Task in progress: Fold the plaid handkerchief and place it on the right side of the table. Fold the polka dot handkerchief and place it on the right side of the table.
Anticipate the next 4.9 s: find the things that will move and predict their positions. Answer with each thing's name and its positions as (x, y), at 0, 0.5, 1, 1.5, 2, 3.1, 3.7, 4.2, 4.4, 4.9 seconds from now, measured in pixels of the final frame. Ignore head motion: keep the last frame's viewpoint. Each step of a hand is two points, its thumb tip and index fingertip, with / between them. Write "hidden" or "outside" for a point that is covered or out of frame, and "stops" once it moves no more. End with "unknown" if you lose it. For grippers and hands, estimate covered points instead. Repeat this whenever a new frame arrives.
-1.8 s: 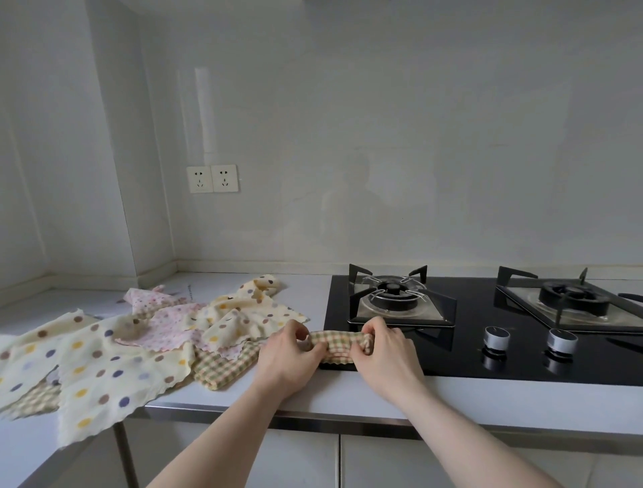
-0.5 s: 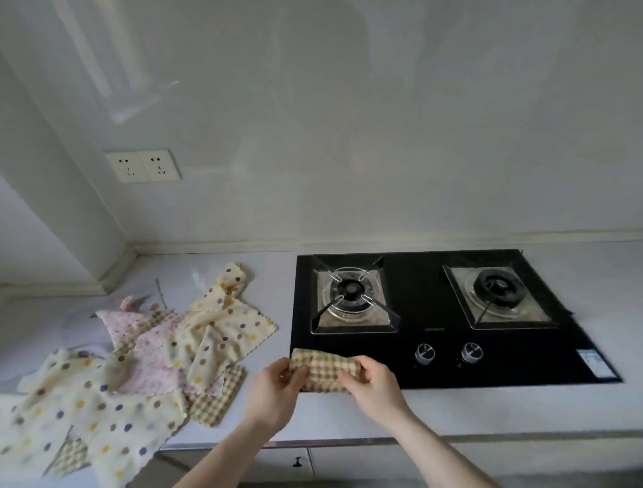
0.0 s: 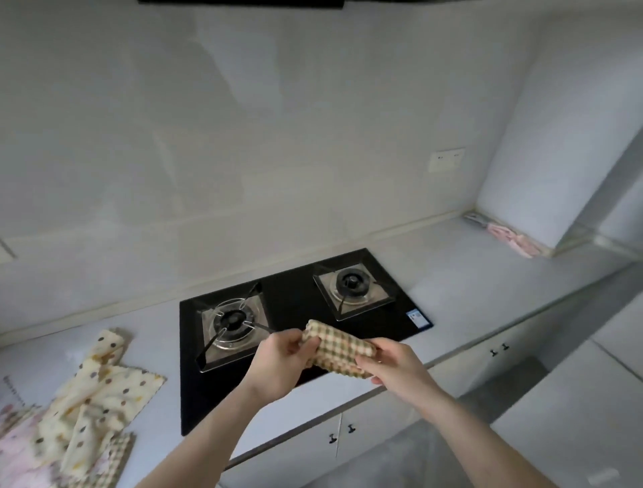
tan plaid handkerchief: (338, 349) (471, 266) (505, 217) (530, 229) (562, 250) (580, 247) hidden hidden hidden hidden
left hand: (313, 340)/(307, 360) (427, 268)/(424, 281) (473, 218)/(465, 231) (469, 221)/(468, 223) (498, 221)/(497, 220) (482, 240)/(480, 239) (353, 376)/(338, 363) outside outside (75, 466)/(77, 448)
right hand: (351, 360)/(350, 348) (465, 287)/(466, 288) (503, 247)/(502, 251) (534, 251)/(532, 252) (564, 269)/(563, 276) (510, 248)/(506, 236) (385, 320)/(360, 301) (232, 418)/(198, 403) (178, 438)/(146, 422) (158, 405)/(142, 386)

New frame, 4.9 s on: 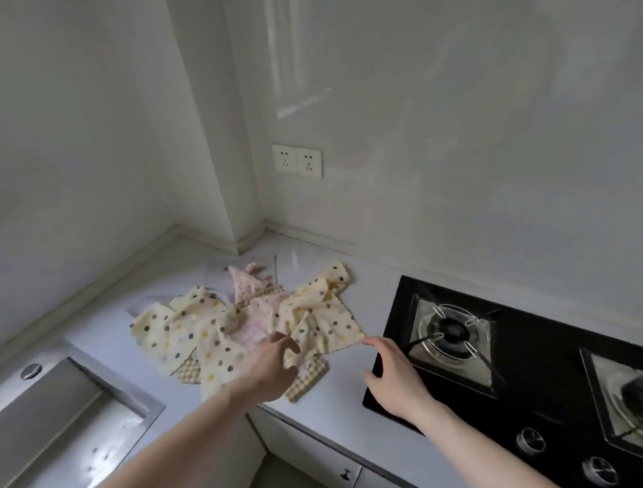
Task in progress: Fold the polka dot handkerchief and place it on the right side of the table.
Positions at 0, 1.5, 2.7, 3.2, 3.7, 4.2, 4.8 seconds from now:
cream polka dot handkerchief: (316, 321) (322, 337) (353, 434) (376, 414) (386, 398) (386, 414) (382, 411)
left hand: (296, 365)/(300, 351) (291, 362)/(295, 353) (307, 412)/(296, 412) (329, 382)/(335, 397) (342, 378)/(351, 368) (330, 418)/(341, 418) (333, 403)/(337, 400)
right hand: (369, 371)/(362, 341) (355, 373)/(350, 367) (444, 457)/(435, 461) (452, 419)/(442, 413) (448, 411)/(437, 410) (433, 458)/(428, 464) (431, 450)/(428, 454)

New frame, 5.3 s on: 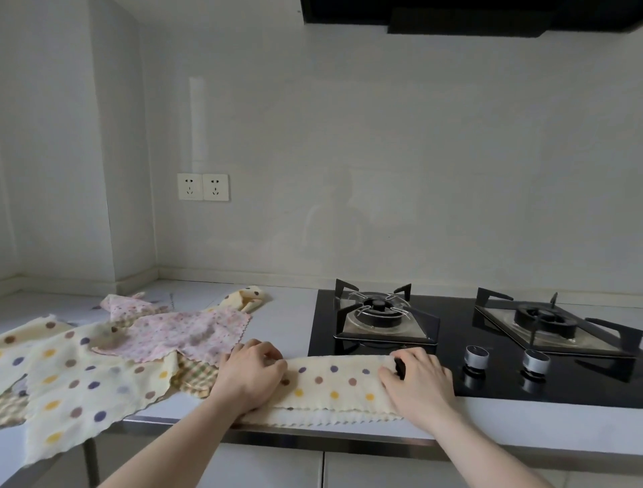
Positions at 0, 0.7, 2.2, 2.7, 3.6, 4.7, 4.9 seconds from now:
cream polka dot handkerchief: (330, 387) (343, 381) (312, 384) (315, 386) (304, 370) stops
left hand: (281, 360)/(283, 358) (283, 355)/(283, 351) (284, 358)/(288, 351) (290, 355)/(287, 360) (277, 363)/(284, 362) (292, 367)/(275, 357) (288, 367)/(288, 352)
right hand: (384, 363)/(388, 354) (403, 357)/(409, 348) (332, 349)/(340, 341) (334, 352)/(336, 353) (334, 368)/(322, 368) (315, 367)/(333, 350) (317, 369)/(328, 359)

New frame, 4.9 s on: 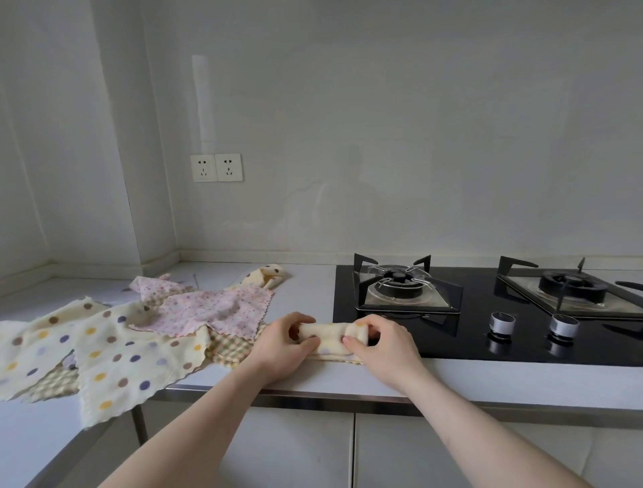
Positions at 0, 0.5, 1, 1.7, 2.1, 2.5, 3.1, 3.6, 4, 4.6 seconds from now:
cream polka dot handkerchief: (333, 340) (331, 342) (360, 283) outside outside outside outside outside outside outside
left hand: (316, 338)/(314, 324) (318, 340)/(314, 334) (346, 286)/(340, 296) (626, 104)/(610, 133) outside outside outside outside outside outside
right hand: (344, 338)/(353, 329) (349, 340)/(353, 331) (378, 285)/(383, 293) outside outside outside outside outside outside outside

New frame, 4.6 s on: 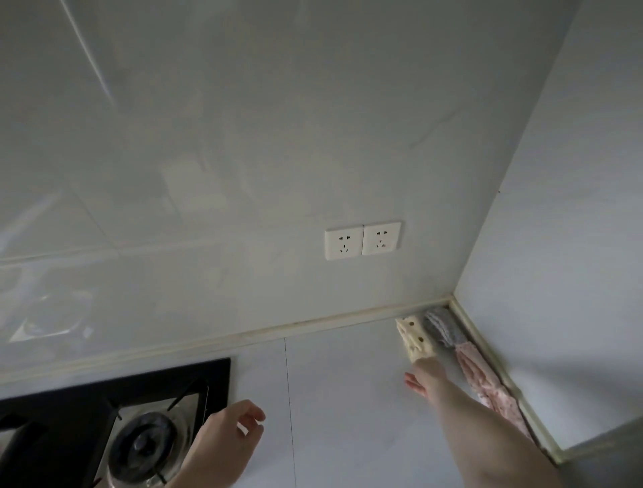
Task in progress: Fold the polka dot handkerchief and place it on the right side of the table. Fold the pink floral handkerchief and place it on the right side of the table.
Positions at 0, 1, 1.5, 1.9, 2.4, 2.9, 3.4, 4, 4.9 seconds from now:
left hand: (257, 433)/(263, 430) outside unknown
right hand: (415, 368)/(416, 359) outside outside outside outside outside outside outside outside

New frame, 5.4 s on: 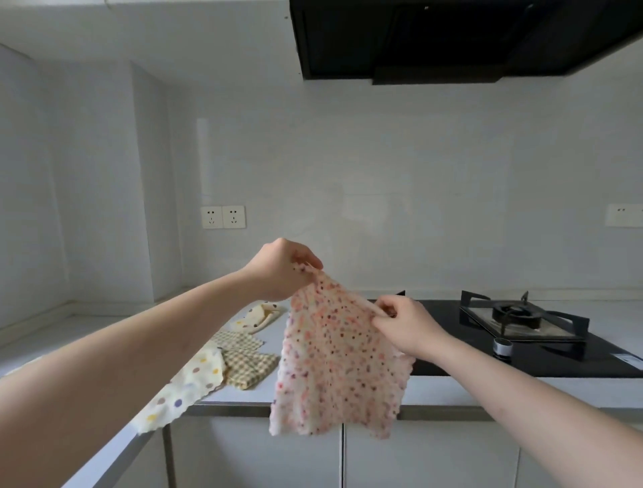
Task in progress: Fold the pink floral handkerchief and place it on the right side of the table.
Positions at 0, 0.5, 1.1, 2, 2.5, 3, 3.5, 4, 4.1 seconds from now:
pink floral handkerchief: (340, 362) (327, 342) (342, 354) (345, 339) (343, 353) (344, 357) (346, 375) stops
left hand: (312, 273)/(322, 268) (339, 266)/(346, 267) (307, 284)/(311, 287) (307, 276)/(308, 279) (305, 282)/(295, 295) (306, 302)/(305, 311) (311, 371)/(305, 369) (302, 351)/(296, 345) (301, 354)/(292, 347)
right hand: (373, 317)/(369, 323) (349, 315)/(353, 323) (375, 304)/(392, 319) (380, 292)/(389, 307) (386, 314)/(384, 321) (386, 304)/(377, 306) (395, 353)/(386, 361) (385, 355)/(387, 348) (386, 352)/(387, 344)

